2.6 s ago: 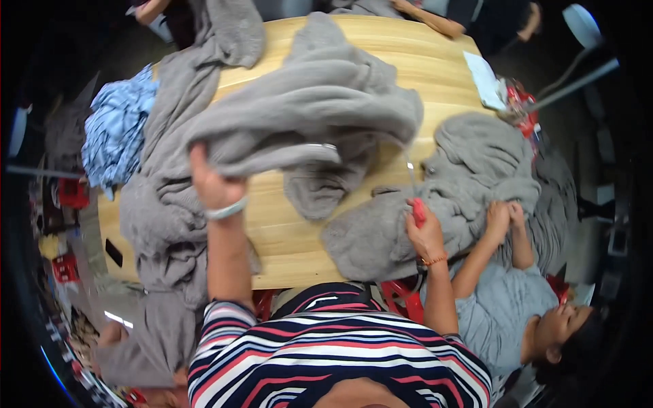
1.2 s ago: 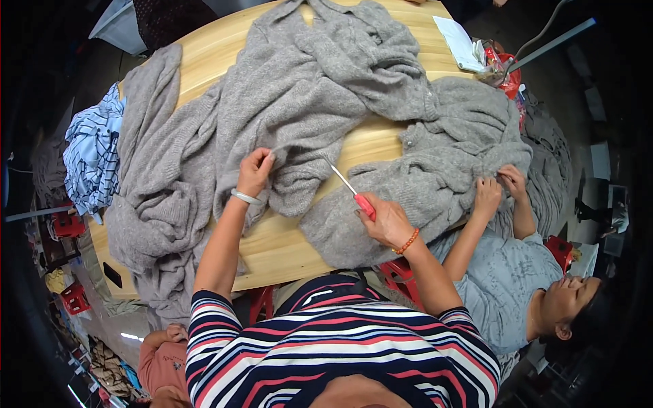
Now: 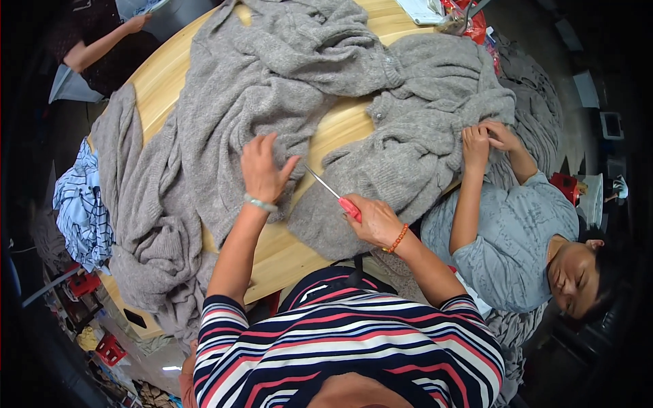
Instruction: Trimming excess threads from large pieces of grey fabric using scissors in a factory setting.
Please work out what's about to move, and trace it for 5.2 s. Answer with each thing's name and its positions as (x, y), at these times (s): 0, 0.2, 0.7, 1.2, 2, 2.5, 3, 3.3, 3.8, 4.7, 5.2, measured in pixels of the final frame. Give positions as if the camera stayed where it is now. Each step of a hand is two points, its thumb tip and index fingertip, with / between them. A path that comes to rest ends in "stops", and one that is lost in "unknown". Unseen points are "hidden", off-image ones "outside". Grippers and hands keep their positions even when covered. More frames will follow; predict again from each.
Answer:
red-handled tool with metal shaft: (345, 204) (351, 200) (333, 196) (331, 201) (332, 229) (344, 218) (356, 184) (364, 176) (340, 203) (304, 222) (292, 240)
grey knit cardigan: (250, 138) (247, 127) (243, 131) (245, 138) (245, 157) (245, 148) (223, 224) (284, 180) (289, 172) (270, 176) (268, 177)
left hand: (283, 153)/(269, 140) (283, 145)/(275, 133) (275, 153)/(273, 147) (279, 155)/(276, 149) (270, 193)/(268, 186) (226, 221)/(220, 207) (118, 148)/(111, 117) (204, 178)/(198, 169) (263, 154)/(258, 159) (240, 196)/(220, 200) (241, 220)/(232, 221)
right hand: (347, 217)/(346, 205) (352, 213)/(352, 199) (340, 207)/(343, 199) (339, 213)/(341, 206) (336, 241)/(334, 229) (346, 231)/(346, 217) (352, 193)/(350, 171) (360, 188)/(361, 176) (343, 215)/(341, 201) (314, 232)/(308, 218) (306, 247)/(299, 234)

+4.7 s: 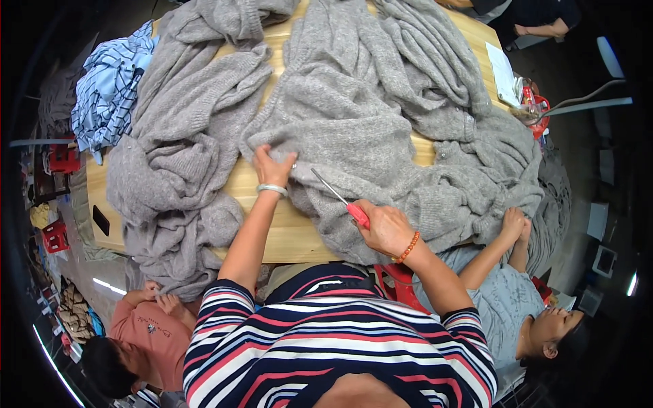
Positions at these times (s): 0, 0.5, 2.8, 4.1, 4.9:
red-handled tool with metal shaft: (353, 210) (330, 221) (410, 208) (407, 218) (375, 228)
grey knit cardigan: (337, 153) (328, 152) (191, 114) (191, 132) (191, 132)
grey knit cardigan: (332, 39) (332, 39) (332, 39) (332, 39) (321, 101)
left hand: (291, 156)/(269, 148) (273, 178)/(264, 174) (43, 164)/(36, 154) (352, 199)/(363, 188) (358, 166)/(366, 150)
right hand: (359, 223)/(358, 209) (342, 233)/(339, 218) (403, 221)/(409, 210) (403, 228)/(409, 218) (376, 242)/(381, 239)

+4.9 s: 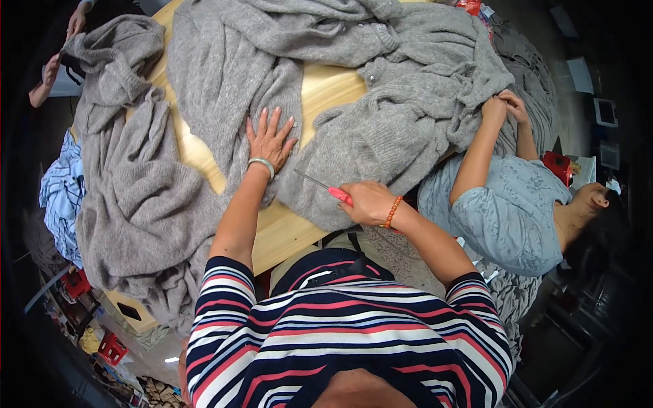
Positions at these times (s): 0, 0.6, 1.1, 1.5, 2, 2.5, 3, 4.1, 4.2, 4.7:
red-handled tool with metal shaft: (336, 192) (331, 218) (348, 191) (361, 189) (358, 181) (347, 187) (341, 157) (318, 175) (305, 154) (316, 187)
grey knit cardigan: (237, 100) (230, 119) (231, 106) (240, 100) (230, 95) (236, 100) stops
left hand: (293, 140)/(292, 120) (282, 195)/(279, 171) (254, 163)/(251, 156) (200, 115)/(193, 113) (258, 155)/(259, 144) (286, 163)/(286, 156) (284, 167)/(286, 159) (269, 165)/(262, 155) (272, 166)/(265, 156) (271, 170)/(264, 160)
right hand: (343, 205)/(349, 198) (339, 226)/(341, 216) (347, 207)/(345, 191) (358, 202)/(356, 185) (358, 195)/(357, 179) (353, 198)/(356, 189) (347, 171)/(350, 161) (326, 186)/(331, 178) (312, 166)/(318, 158) (326, 195)/(331, 190)

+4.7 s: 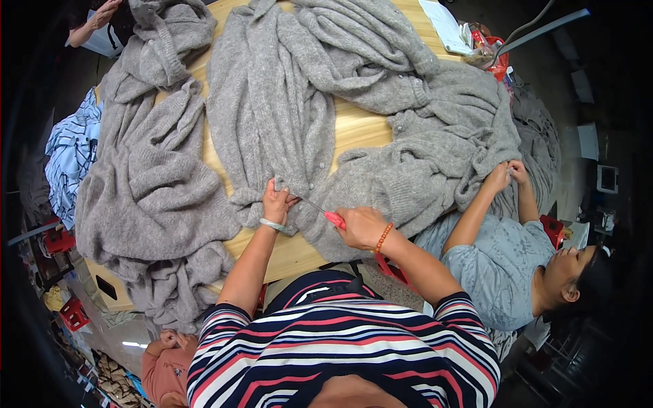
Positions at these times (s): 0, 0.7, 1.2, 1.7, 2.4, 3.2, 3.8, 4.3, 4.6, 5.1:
red-handled tool with metal shaft: (331, 216) (340, 211) (357, 207) (363, 193) (291, 213) (285, 236) (340, 210) (351, 204) (341, 185) (331, 167)
grey knit cardigan: (270, 117) (269, 108) (267, 103) (113, 208) (153, 220) stops
left hand: (287, 189)/(282, 177) (282, 186)/(280, 178) (258, 192)/(251, 185) unknown
right hand: (338, 226)/(343, 221) (343, 225)/(346, 216) (356, 224)/(358, 213) (361, 209)/(364, 196) (304, 227)/(302, 213) (306, 256)/(309, 248) (349, 237)/(348, 226) (358, 229)/(356, 217) (348, 211)/(347, 201) (335, 189)/(334, 183)

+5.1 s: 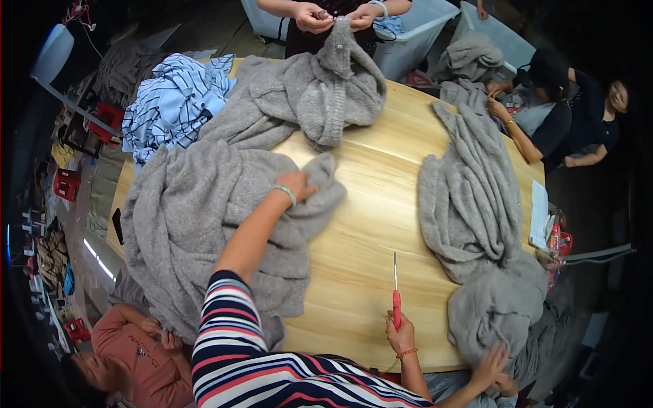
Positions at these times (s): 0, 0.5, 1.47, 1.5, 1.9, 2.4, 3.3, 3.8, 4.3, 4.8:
red-handled tool with metal shaft: (396, 300) (396, 302) (410, 302) (414, 302) (440, 313) (402, 287) (545, 259) (413, 253) (470, 290) (432, 313)
grey knit cardigan: (255, 107) (255, 107) (375, 169) (413, 215) (407, 271) (402, 264) (392, 255) (418, 299) (402, 313) (394, 291)
left hand: (314, 189)/(302, 182) (252, 142)/(234, 120) (213, 38)/(259, 35) (232, 62)/(283, 56) (326, 256)/(319, 239) (324, 292)/(329, 289) (275, 188)/(277, 175) (377, 318)/(383, 285) (302, 207)/(311, 204) (295, 249)/(304, 241)
right hand: (388, 319)/(389, 313) (389, 322)/(390, 316) (398, 318)/(399, 312) (401, 318)/(401, 314) (426, 326)/(425, 322) (388, 309)/(403, 300) (522, 273)/(523, 264) (401, 283)/(407, 269) (451, 309)/(449, 315) (424, 326)/(432, 325)

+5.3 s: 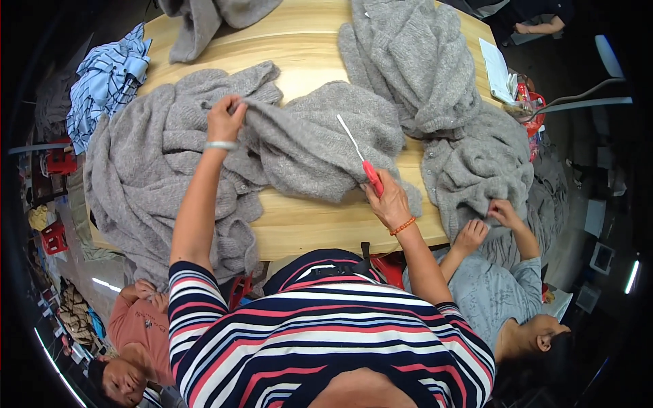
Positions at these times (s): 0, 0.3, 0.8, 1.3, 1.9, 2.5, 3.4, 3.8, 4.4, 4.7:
red-handled tool with metal shaft: (369, 170) (370, 150) (422, 136) (367, 168) (363, 172) (367, 175) (422, 173) (348, 180) (339, 170) (358, 169)
grey knit cardigan: (324, 143) (325, 142) (342, 143) (340, 151) (340, 151) (340, 151) (340, 151) (340, 151) (330, 150) (330, 154)
left hand: (244, 106)/(241, 102) (252, 92)/(248, 91) (294, 106)/(294, 91) (344, 145)/(347, 119) (339, 149)/(343, 123) (340, 150)/(342, 124) (339, 152)/(343, 131) (265, 196)/(264, 200) (238, 166)/(243, 163) (226, 167)/(230, 157)
right hand: (366, 187)/(372, 173) (371, 170)/(379, 153) (413, 153)/(426, 150) (370, 181)/(379, 180) (360, 189)/(370, 187) (364, 191)/(372, 187) (413, 186)/(420, 179) (344, 204)/(355, 174) (346, 187)/(350, 174) (360, 188)/(364, 175)

